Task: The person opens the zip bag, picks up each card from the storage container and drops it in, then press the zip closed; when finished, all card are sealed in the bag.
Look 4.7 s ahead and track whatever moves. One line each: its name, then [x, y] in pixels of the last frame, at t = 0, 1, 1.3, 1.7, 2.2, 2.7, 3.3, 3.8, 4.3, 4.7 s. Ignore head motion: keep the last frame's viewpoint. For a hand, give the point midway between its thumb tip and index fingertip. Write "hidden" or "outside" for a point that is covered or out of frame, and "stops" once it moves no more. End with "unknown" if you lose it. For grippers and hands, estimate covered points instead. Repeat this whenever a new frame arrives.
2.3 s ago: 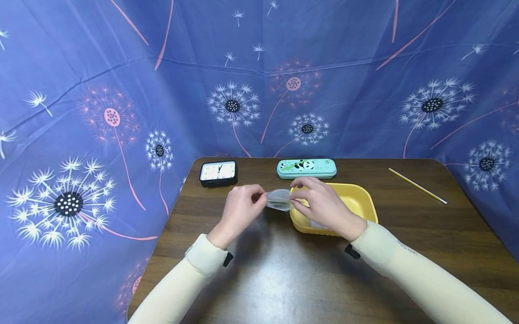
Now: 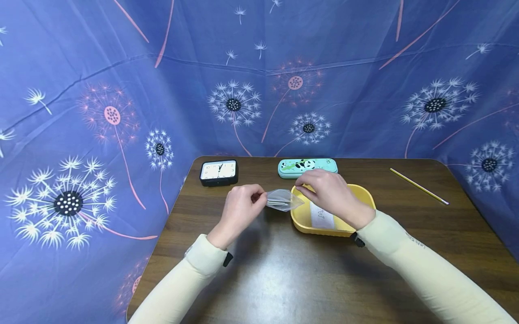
white paper card: [322, 216] [322, 216] [322, 216] [322, 216] [323, 215] [326, 214] [329, 206] [330, 203] hidden hidden
right hand: [303, 189] [329, 201] [328, 207] [329, 213] [329, 212] [334, 202] [337, 198] [338, 193] [332, 187] [321, 194]

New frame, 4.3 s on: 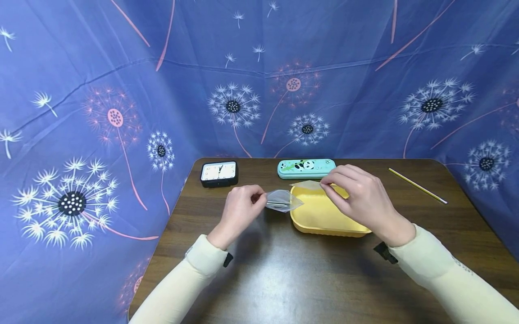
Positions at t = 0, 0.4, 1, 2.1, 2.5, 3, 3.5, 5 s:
clear plastic zip bag: [281, 202] [280, 202] [280, 201] [278, 202] [277, 202] [276, 202] [275, 201] [273, 194]
white paper card: [310, 186] [299, 192] [283, 204] [278, 202] [277, 202] [276, 203] hidden hidden
left hand: [270, 198] [269, 198] [269, 198] [269, 198] [269, 199] [270, 198] [270, 198] [262, 189]
right hand: [330, 186] [318, 193] [302, 207] [293, 201] [292, 202] [288, 203] [290, 199] [295, 198]

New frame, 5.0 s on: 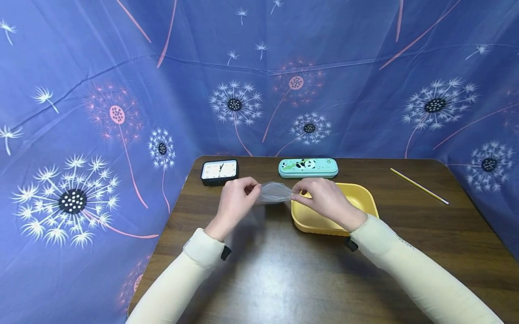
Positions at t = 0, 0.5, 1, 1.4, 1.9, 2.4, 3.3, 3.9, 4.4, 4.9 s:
clear plastic zip bag: [275, 193] [268, 200] [268, 200] [267, 200] [266, 204] [264, 207] [267, 202] [267, 202] [265, 213] [265, 216]
left hand: [264, 188] [254, 180] [254, 185] [253, 185] [255, 186] [256, 186] [252, 187] [252, 187] [249, 194] [252, 190]
right hand: [298, 197] [287, 190] [287, 188] [286, 188] [263, 187] [258, 186] [280, 187] [293, 188] [292, 196] [288, 189]

